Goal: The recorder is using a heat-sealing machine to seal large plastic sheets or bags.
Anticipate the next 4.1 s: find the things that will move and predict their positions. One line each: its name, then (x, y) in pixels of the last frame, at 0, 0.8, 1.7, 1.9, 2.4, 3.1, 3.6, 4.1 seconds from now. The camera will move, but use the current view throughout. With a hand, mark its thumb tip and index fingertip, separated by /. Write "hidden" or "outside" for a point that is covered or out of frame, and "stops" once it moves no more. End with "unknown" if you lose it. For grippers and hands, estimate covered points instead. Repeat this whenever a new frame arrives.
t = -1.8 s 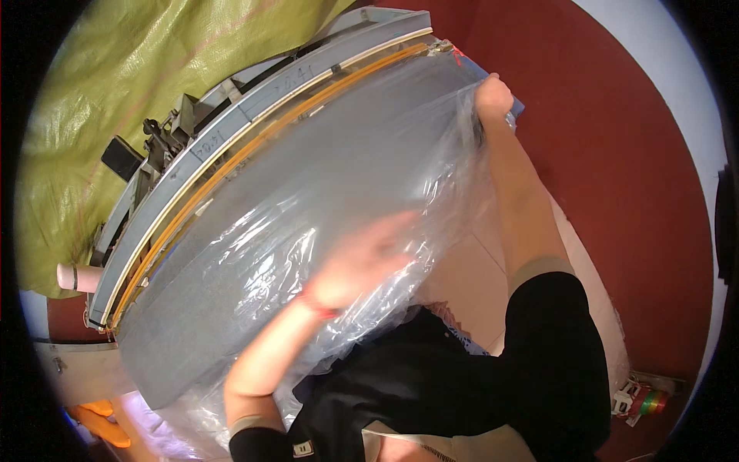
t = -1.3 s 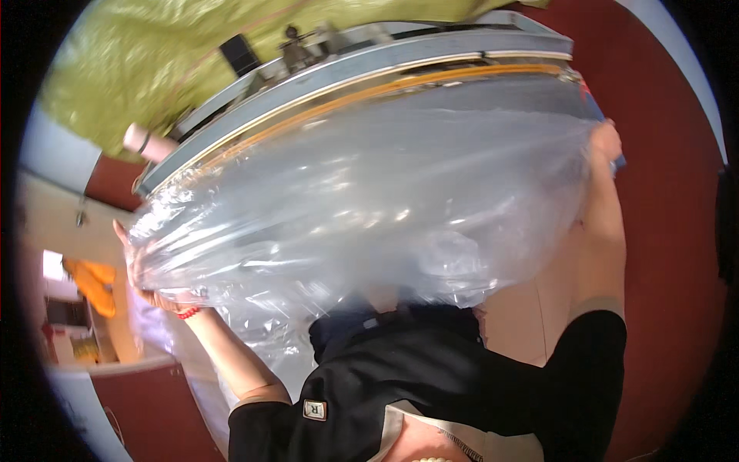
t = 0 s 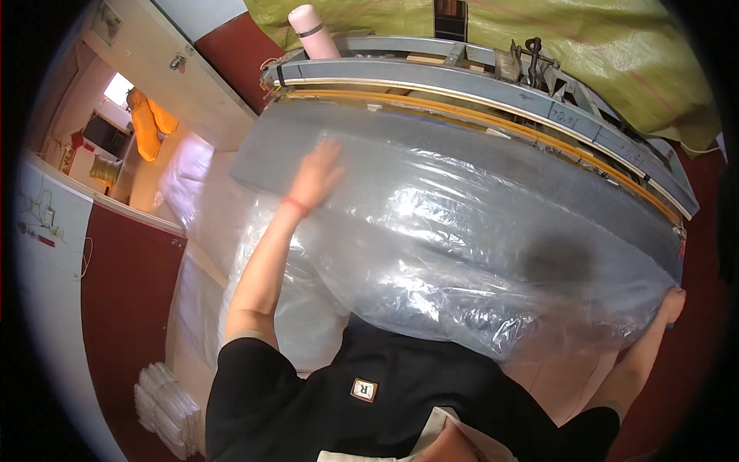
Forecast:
large clear plastic sheet: (462, 254) (469, 232) (500, 216) (495, 216) (490, 241) (397, 254) (451, 230) (472, 236)
left hand: (340, 167)/(339, 147) (308, 103)/(313, 106) (282, 100)/(289, 100) (288, 92)/(292, 105) (361, 127)/(366, 140) (401, 175)/(400, 168) (324, 221)/(321, 214) (307, 137)/(295, 114)
right hand: (678, 285)/(679, 291) (707, 292)/(704, 287) (685, 227)/(683, 231) (685, 228)/(680, 232) (703, 299)/(708, 305) (427, 185)/(414, 186) (679, 264)/(671, 258) (674, 286)/(676, 283)

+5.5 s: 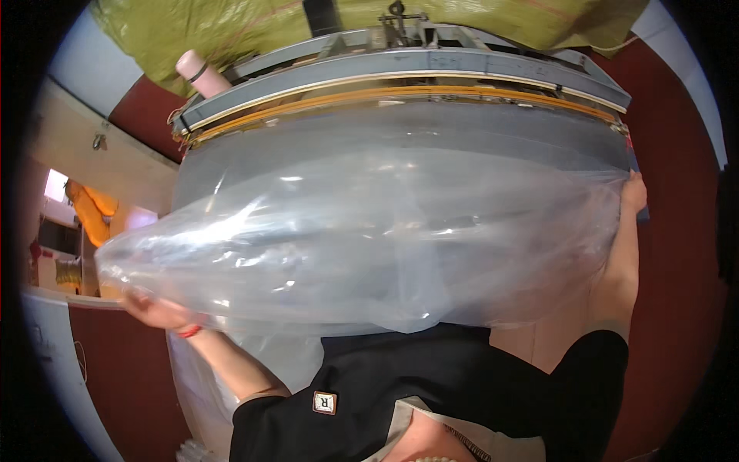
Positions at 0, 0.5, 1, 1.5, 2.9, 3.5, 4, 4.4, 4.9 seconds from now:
large clear plastic sheet: (381, 243) (338, 215) (385, 222) (393, 226) (417, 189) (399, 193) (364, 222) (418, 220) (413, 229)
left hand: (143, 297)/(141, 264) (79, 205)/(78, 210) (212, 217)/(202, 209) (278, 184)/(269, 166) (220, 129)/(221, 136) (215, 134)/(216, 135) (196, 207)/(191, 202) (236, 233)/(227, 218) (278, 230)/(275, 228)
right hand: (632, 169)/(633, 174) (632, 169)/(634, 175) (633, 171)/(635, 177) (643, 176)/(643, 178) (603, 117)/(602, 123) (607, 94)/(611, 96) (457, 118)/(464, 122) (612, 168)/(616, 172) (611, 168)/(614, 171)

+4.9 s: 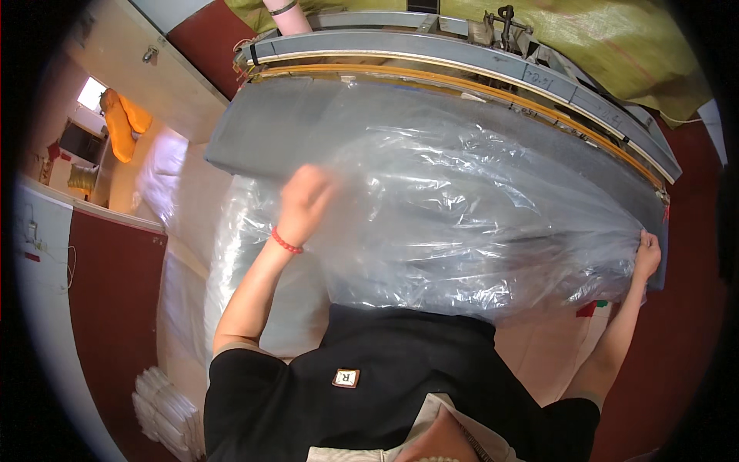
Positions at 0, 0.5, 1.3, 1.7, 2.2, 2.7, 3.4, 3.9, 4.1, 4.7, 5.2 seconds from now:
large clear plastic sheet: (462, 225) (464, 208) (477, 197) (467, 195) (470, 193) (471, 199) (434, 229) (436, 205) (431, 175) (489, 198) (515, 248)
left hand: (333, 186)/(331, 182) (349, 94)/(342, 94) (329, 58)/(338, 57) (311, 70)/(309, 75) (298, 73)/(297, 75) (330, 89)/(328, 84) (376, 204)/(380, 186) (214, 176)/(215, 172) (205, 94)/(196, 93) (232, 94)/(224, 91) (533, 326)/(551, 302)
right hand: (646, 231)/(648, 235) (647, 237)/(648, 242) (669, 220)/(664, 218) (641, 167)/(640, 172) (649, 171)/(648, 173) (667, 248)/(667, 251) (455, 92)/(451, 95) (671, 212)/(667, 212) (666, 231)/(664, 235) (662, 237)/(662, 246) (662, 239)/(660, 246)

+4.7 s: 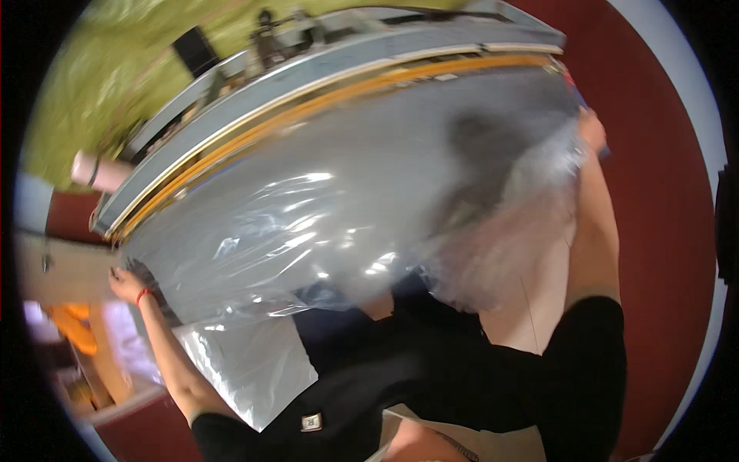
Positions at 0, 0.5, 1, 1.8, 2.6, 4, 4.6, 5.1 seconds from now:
large clear plastic sheet: (369, 219) (433, 230) (434, 226) (324, 302) (273, 288) (355, 243) (357, 235) (363, 199)
left hand: (120, 262)/(113, 262) (495, 300)/(501, 264) (431, 267)/(428, 256) (102, 366)/(103, 365) (63, 338)/(63, 330) (199, 246)/(193, 249) (160, 231)/(160, 228) (145, 208)/(149, 214)
right hand: (583, 108)/(588, 115) (584, 110)/(586, 116) (586, 110)/(587, 116) (582, 106)/(586, 112) (582, 105)/(586, 111) (616, 115)/(610, 113) (616, 102)/(607, 103) (541, 57)/(541, 61)

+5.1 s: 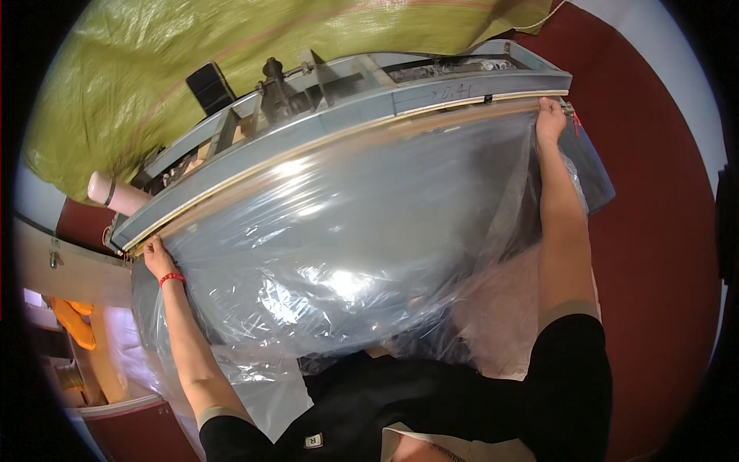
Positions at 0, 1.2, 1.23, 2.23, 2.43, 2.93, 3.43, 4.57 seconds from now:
large clear plastic sheet: (364, 248) (309, 296) (306, 299) (391, 299) (375, 287) (370, 283) (371, 261) (349, 290)
left hand: (155, 236)/(159, 242) (165, 315)/(157, 315) (174, 317)/(164, 313) (266, 343)/(268, 340) (220, 309)/(225, 316) (218, 259)/(207, 252) (182, 234)/(185, 236) (207, 261)/(204, 262)
right hand: (542, 98)/(543, 102) (364, 178)/(369, 179) (392, 169)/(397, 170) (564, 151)/(570, 154) (562, 150)/(568, 153) (562, 150)/(567, 152) (535, 117)/(536, 119) (571, 229)/(578, 239)

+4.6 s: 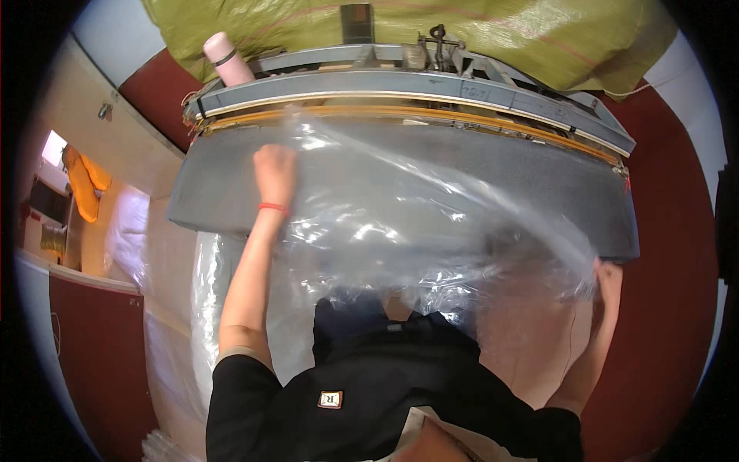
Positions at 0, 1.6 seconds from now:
large clear plastic sheet: (416, 231) (338, 297)
left hand: (292, 156)/(286, 156) (204, 385)/(202, 378)
right hand: (597, 264)/(600, 276) (461, 52)/(457, 48)

